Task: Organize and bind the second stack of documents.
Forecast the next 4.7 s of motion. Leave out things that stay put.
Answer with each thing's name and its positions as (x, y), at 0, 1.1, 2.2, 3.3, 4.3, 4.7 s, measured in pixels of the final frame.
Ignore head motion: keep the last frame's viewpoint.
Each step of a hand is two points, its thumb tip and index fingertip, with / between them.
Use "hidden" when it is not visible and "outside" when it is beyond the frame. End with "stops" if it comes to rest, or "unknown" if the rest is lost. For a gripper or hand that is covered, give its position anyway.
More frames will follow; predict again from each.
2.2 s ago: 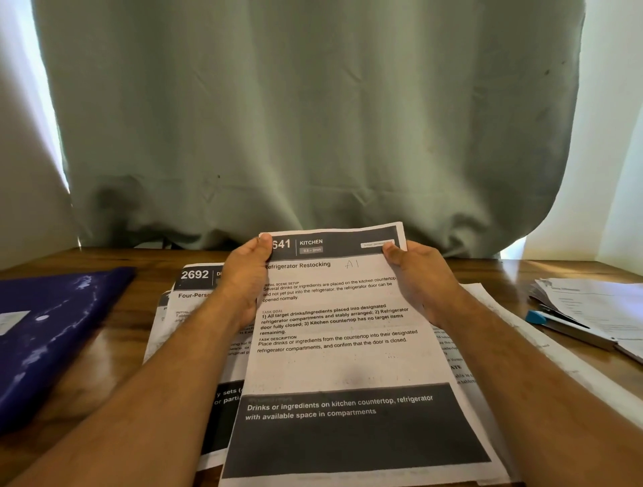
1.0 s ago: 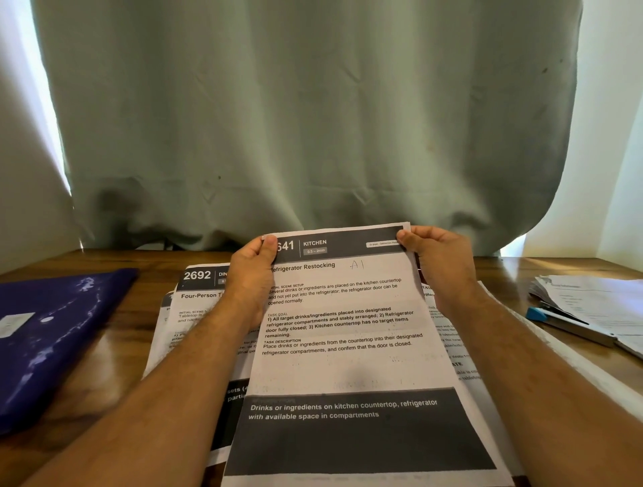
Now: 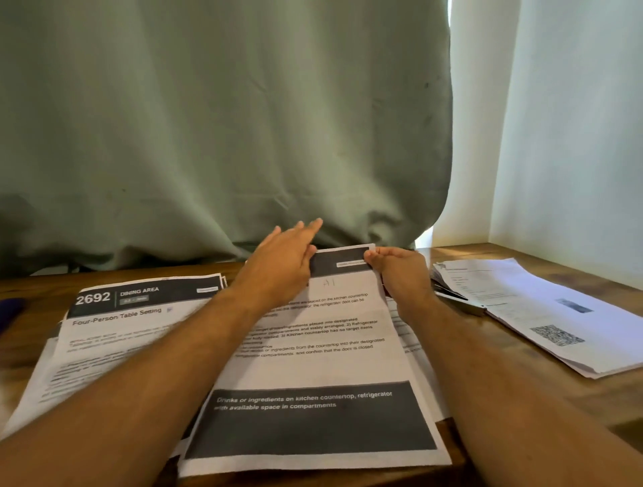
papers headed 2641 Kitchen: (316, 343) (340, 350) stops
blue and silver stapler: (464, 305) hidden (399, 253) (380, 272) stops
left hand: (309, 244)/(318, 215) (358, 263)/(371, 259) (360, 259)/(366, 251) (365, 263)/(372, 258) stops
right hand: (366, 253)/(364, 258) (425, 275)/(431, 274) (390, 257)/(396, 241) (359, 284)/(369, 265) (365, 278)/(364, 262) (371, 272)/(364, 263)

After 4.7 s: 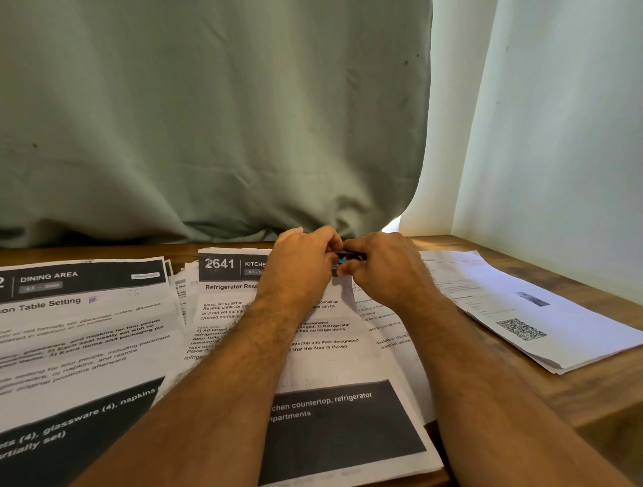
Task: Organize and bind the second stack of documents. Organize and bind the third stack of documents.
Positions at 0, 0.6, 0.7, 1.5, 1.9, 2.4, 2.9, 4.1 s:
papers headed 2641 Kitchen: (306, 347) (302, 349) (300, 348) (302, 345) (305, 332) (314, 288) (358, 273) (484, 300)
blue and silver stapler: (350, 257) (382, 243) (384, 248) (374, 287) hidden hidden hidden (403, 292)
left hand: (333, 249)/(339, 244) (337, 240)/(340, 232) (339, 236)/(339, 229) (340, 240)/(341, 239) (324, 200)/(328, 200) (267, 232)/(250, 231) (307, 244)/(308, 238) (392, 250)/(384, 236)
right hand: (340, 260)/(332, 250) (363, 241)/(371, 259) (366, 247)/(384, 271) (379, 276)/(382, 268) (322, 260)/(321, 274) (356, 251)/(356, 244) (403, 275)/(396, 264) (460, 258)/(453, 238)

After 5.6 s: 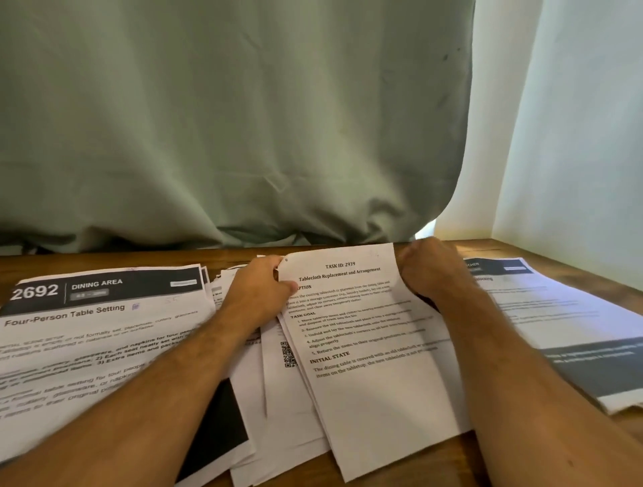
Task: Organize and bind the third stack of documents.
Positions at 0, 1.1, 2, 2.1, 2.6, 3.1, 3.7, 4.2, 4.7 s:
sheaf of papers with Tablecloth Replacement top page: (372, 346) (358, 355) (349, 345) (350, 343) (354, 339) (357, 344) (361, 352) (367, 351) (363, 360)
left hand: (299, 282)/(291, 263) (286, 272)/(271, 252) (265, 249)/(278, 253) (266, 246)/(281, 250) (267, 249)/(288, 247) (274, 249)/(288, 249) (291, 257)/(307, 259) (284, 267)/(264, 259) (275, 263)/(263, 247)
right hand: (405, 262)/(399, 254) (338, 286)/(333, 285) (312, 256)/(293, 253) (315, 253)/(296, 248) (305, 241)/(296, 231) (312, 241)/(305, 220) (321, 258)/(309, 245) (318, 313)/(322, 304) (308, 322)/(309, 313)

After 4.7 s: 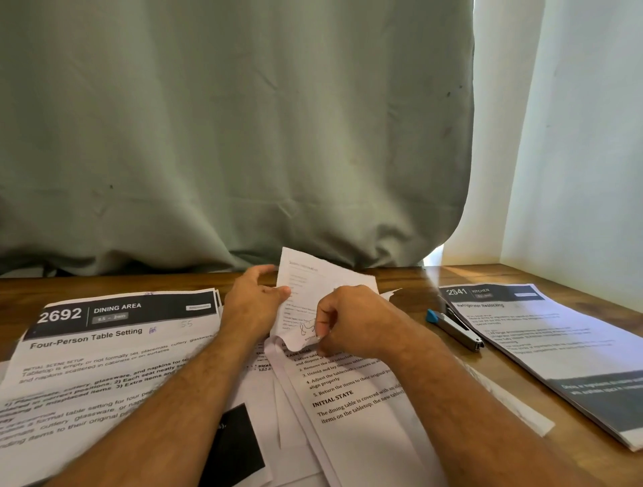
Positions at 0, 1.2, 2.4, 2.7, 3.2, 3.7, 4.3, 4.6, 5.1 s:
sheaf of papers with Tablecloth Replacement top page: (377, 387) (390, 381) (389, 377) (387, 377) (385, 384) (379, 384) (398, 387) (397, 382) (407, 394)
printed sheet with scribbled-out lines: hidden hidden (309, 271) (306, 276) (304, 288) (307, 268) (293, 266) (215, 102) (257, 317)
left hand: (288, 287)/(277, 272) (288, 318)/(259, 296) (281, 285)/(269, 270) (284, 288)/(285, 282) (278, 274)/(276, 272) (278, 278)/(283, 273) (227, 188)/(235, 191) (89, 4)/(98, 13) (191, 260)/(196, 259)
right hand: (321, 346)/(322, 337) (327, 324)/(328, 313) (320, 289)/(310, 281) (317, 317)/(310, 316) (305, 329)/(293, 323) (294, 303)/(272, 277) (339, 329)/(323, 315) (338, 327)/(321, 294) (349, 261)/(332, 258)

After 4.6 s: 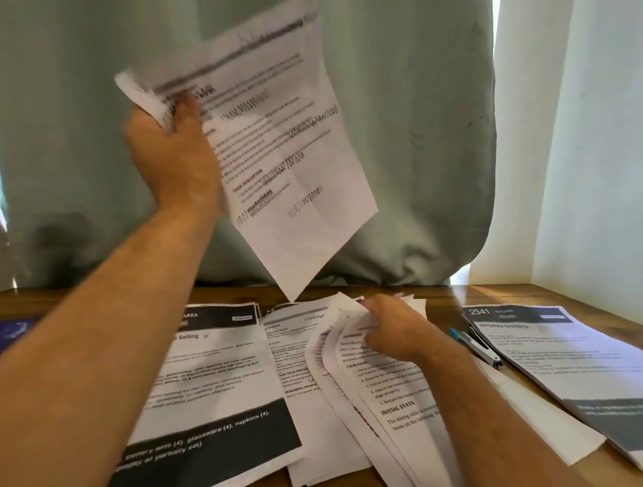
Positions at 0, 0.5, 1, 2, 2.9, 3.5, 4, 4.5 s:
sheaf of papers with Tablecloth Replacement top page: (417, 392) (425, 400) (415, 375) stops
printed sheet with scribbled-out lines: (266, 156) (293, 328) (296, 395) (236, 398) (214, 425) (229, 413) stops
sheet headed 2692 Dining Area: (196, 382) (196, 382) (196, 382) (145, 401) (145, 384) (136, 411) (130, 415) (122, 417)
sheet headed 3638 Dressing Table: hidden hidden hidden hidden hidden (170, 343) (183, 337) (172, 327)
left hand: (186, 98)/(189, 102) (241, 278)/(245, 277) (257, 332)/(259, 310) (159, 306)/(159, 305) (137, 279)/(145, 278) (164, 301)/(169, 306) (160, 323)/(148, 301) (134, 285)/(137, 285)
right hand: (364, 340)/(348, 310) (373, 281)/(358, 278) (287, 310)/(274, 269) (205, 319)/(204, 319) (172, 367)/(161, 356) (212, 362)/(195, 353) (211, 371)/(193, 358) (202, 345)/(193, 343)

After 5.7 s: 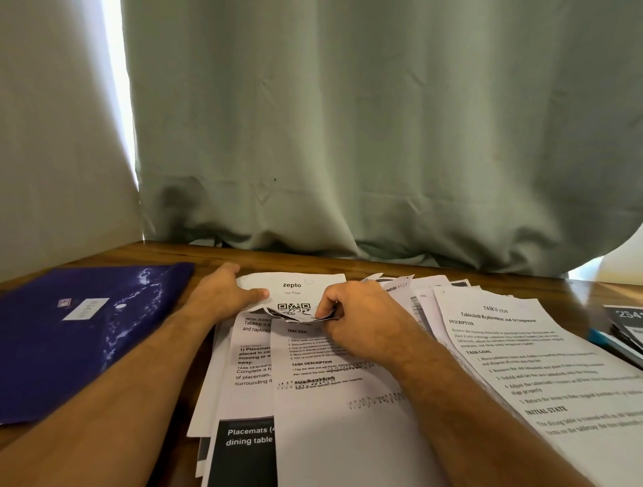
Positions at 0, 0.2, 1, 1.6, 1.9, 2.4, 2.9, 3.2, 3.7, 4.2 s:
printed sheet with scribbled-out lines: (344, 382) (342, 380) (344, 377) (345, 347) (401, 279) (451, 274) (426, 346) (426, 362) (424, 358) (420, 355)
zepto sheet with QR code: (294, 306) (293, 303) (288, 273) (331, 121) (395, 99) (361, 156) (359, 272) (353, 325) (350, 330) (346, 344)
sheet headed 2692 Dining Area: (259, 367) (257, 364) (250, 358) (321, 342) stops
left hand: (266, 292)/(240, 265) (258, 275)/(236, 246) (244, 223)/(244, 223) outside/(281, 14) outside (381, 187)/(389, 194) (362, 267)/(378, 277) (356, 273)/(375, 269) (356, 255)/(377, 263) (368, 259)/(376, 254)
right hand: (328, 324)/(315, 319) (321, 314)/(311, 310) (318, 285)/(313, 285) (347, 251)/(351, 242) (447, 160)/(449, 149) (438, 140)/(437, 152) (403, 247)/(404, 258) (407, 256)/(408, 264) (408, 246)/(413, 247) (411, 234)/(411, 218)

